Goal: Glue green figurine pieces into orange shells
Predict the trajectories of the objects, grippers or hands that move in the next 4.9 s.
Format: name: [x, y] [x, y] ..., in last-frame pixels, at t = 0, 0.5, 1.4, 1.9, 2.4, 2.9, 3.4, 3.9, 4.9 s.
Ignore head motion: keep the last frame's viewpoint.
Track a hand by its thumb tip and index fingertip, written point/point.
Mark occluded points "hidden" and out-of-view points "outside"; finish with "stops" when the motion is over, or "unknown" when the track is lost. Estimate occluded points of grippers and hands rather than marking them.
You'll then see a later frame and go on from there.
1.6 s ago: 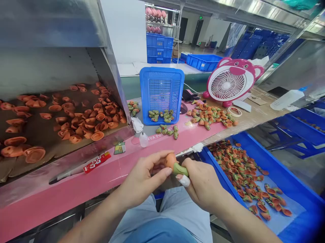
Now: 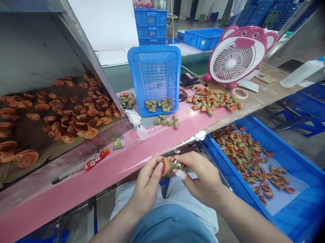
green figurine with orange shell: [171, 165] [171, 168] [172, 172] [173, 166] [174, 167] [174, 168] [164, 166] [146, 161] [129, 182]
small clear glue bottle: [142, 132] [142, 132] [142, 132] [142, 132] [142, 132] [142, 132] [142, 132] [142, 132] [188, 190]
left hand: [162, 163]/[168, 166] [166, 165]/[172, 175] [164, 165]/[172, 178] [163, 162]/[171, 168] [172, 170]/[172, 164] [172, 171]/[172, 166] [164, 169]/[164, 169] [145, 164]/[146, 168] [128, 185]/[129, 192]
right hand: [179, 168]/[174, 161] [184, 171]/[174, 165] [184, 178]/[175, 171] [181, 171]/[177, 163] [184, 169]/[176, 163] [185, 168]/[175, 163] [174, 164]/[164, 159] [152, 155]/[146, 143] [170, 190]/[173, 180]

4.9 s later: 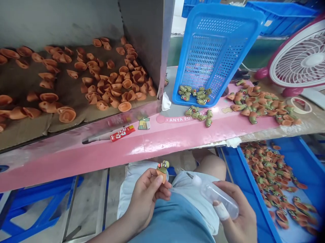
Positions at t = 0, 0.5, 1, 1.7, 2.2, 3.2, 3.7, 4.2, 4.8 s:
green figurine with orange shell: [162, 171] [172, 179] [176, 185] [177, 186] [176, 186] [177, 184] [174, 180] [137, 154] [144, 159]
small clear glue bottle: [216, 196] [246, 228] [236, 228] [233, 227] [230, 225] [230, 223] [223, 216] [235, 176] [178, 121]
left hand: [163, 174]/[162, 181] [172, 184]/[170, 187] [176, 190]/[174, 190] [176, 192]/[174, 190] [177, 192]/[174, 190] [178, 191]/[175, 190] [175, 186]/[173, 187] [139, 158]/[139, 161] [144, 163]/[143, 171]
right hand: [214, 198]/[215, 187] outside/[247, 202] [229, 240]/[236, 201] [226, 235]/[230, 201] [223, 228]/[228, 200] [227, 226]/[229, 202] [219, 223]/[223, 197] [237, 180]/[231, 168] [174, 127]/[181, 117]

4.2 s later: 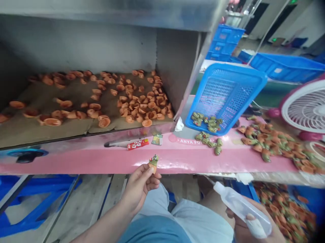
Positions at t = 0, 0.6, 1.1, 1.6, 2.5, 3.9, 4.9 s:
green figurine with orange shell: [153, 164] [163, 169] [186, 185] [191, 194] [192, 198] [195, 198] [204, 198]
small clear glue bottle: [241, 207] [190, 143] [193, 143] stops
left hand: [156, 168]/[153, 171] [163, 172]/[160, 179] [184, 185]/[179, 191] [186, 182]/[189, 197] [189, 186]/[191, 203] [191, 189]/[195, 205] [193, 198]/[199, 192]
right hand: [242, 210]/[237, 199] [186, 147]/[193, 140] [195, 191]/[190, 174] [198, 202]/[196, 190] [202, 201]/[197, 192] [206, 205]/[201, 192] [209, 212]/[212, 198]

